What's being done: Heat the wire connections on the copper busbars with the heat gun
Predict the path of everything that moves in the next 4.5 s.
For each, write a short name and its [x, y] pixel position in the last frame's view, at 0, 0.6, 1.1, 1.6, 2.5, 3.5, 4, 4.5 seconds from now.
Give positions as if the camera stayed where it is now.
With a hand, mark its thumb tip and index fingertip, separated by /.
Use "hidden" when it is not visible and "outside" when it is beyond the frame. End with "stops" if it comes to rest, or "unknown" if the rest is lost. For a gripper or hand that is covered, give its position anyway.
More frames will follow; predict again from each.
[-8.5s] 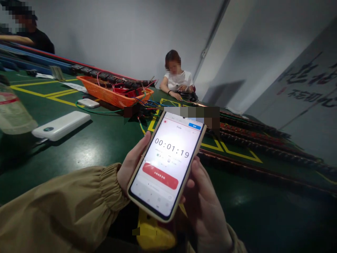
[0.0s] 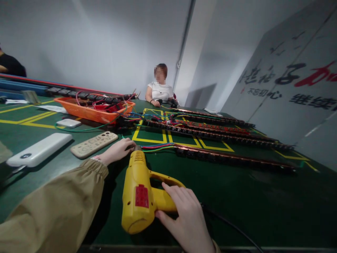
yellow heat gun: [140, 195] [154, 193] [170, 186] [167, 185] [133, 191] [178, 184] [177, 185] [151, 194]
left hand: [132, 150]/[135, 149] [134, 145]/[131, 151] [134, 145]/[131, 151] [135, 143]/[133, 149] [135, 144]/[132, 150] [135, 147]/[131, 151] [136, 146]/[131, 151] [135, 144]/[134, 149]
right hand: [157, 210]/[161, 186] [170, 211]/[175, 193] [182, 208]/[191, 194] [179, 207]/[188, 193] [153, 210]/[157, 188] [195, 207]/[203, 194] [193, 205]/[201, 195] [169, 212]/[175, 199]

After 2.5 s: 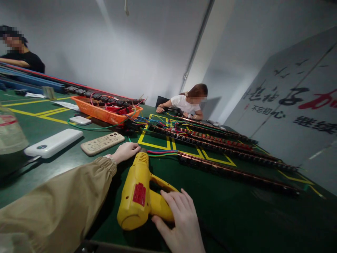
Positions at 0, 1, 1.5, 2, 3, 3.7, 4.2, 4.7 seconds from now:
yellow heat gun: [137, 193] [180, 192] [180, 192] [154, 198] [157, 199] [174, 188] [161, 193] [146, 198]
right hand: [156, 215]/[161, 193] [197, 217]/[204, 206] [195, 215]/[203, 206] [171, 219]/[178, 207] [176, 220]/[183, 203] [191, 215]/[199, 203] unknown

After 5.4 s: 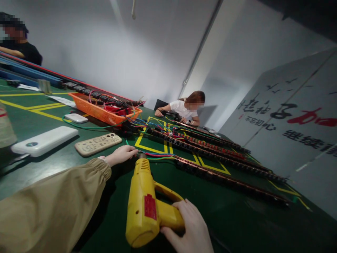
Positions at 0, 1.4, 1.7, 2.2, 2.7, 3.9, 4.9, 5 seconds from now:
yellow heat gun: [145, 205] [148, 206] [129, 202] [129, 201] [125, 199] [147, 203] [159, 202] [153, 204]
right hand: [166, 227]/[172, 209] [164, 233]/[173, 218] [151, 227]/[157, 213] [142, 221]/[152, 195] [128, 212]/[142, 182] [133, 245]/[158, 205] [146, 239]/[171, 202] [139, 245]/[166, 202]

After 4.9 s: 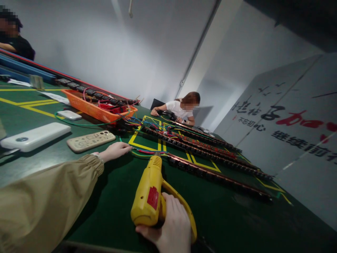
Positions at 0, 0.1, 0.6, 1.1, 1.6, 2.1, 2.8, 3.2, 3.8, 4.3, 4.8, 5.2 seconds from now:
yellow heat gun: [150, 195] [143, 197] [120, 197] [136, 199] [158, 193] [159, 192] [133, 200] [119, 193] [124, 198] [149, 196] [159, 189] [155, 193]
right hand: [135, 228]/[161, 195] [127, 234]/[156, 195] [97, 245]/[134, 194] [121, 237]/[149, 197] [146, 223]/[170, 197] [146, 220]/[171, 196] [115, 239]/[148, 196] [95, 233]/[133, 193] [108, 235]/[137, 197] [138, 227]/[160, 198] [146, 217]/[169, 194] [142, 222]/[165, 197]

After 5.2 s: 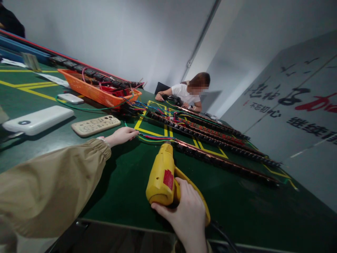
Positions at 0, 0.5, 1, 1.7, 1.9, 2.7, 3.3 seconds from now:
yellow heat gun: [164, 177] [138, 180] [131, 178] [160, 180] [166, 174] [162, 177] [132, 182]
right hand: [152, 203]/[174, 181] [123, 211]/[150, 181] [120, 209]/[144, 176] [170, 200]/[182, 189] [174, 196]/[188, 189] [171, 198]/[184, 189] [147, 202]/[157, 190]

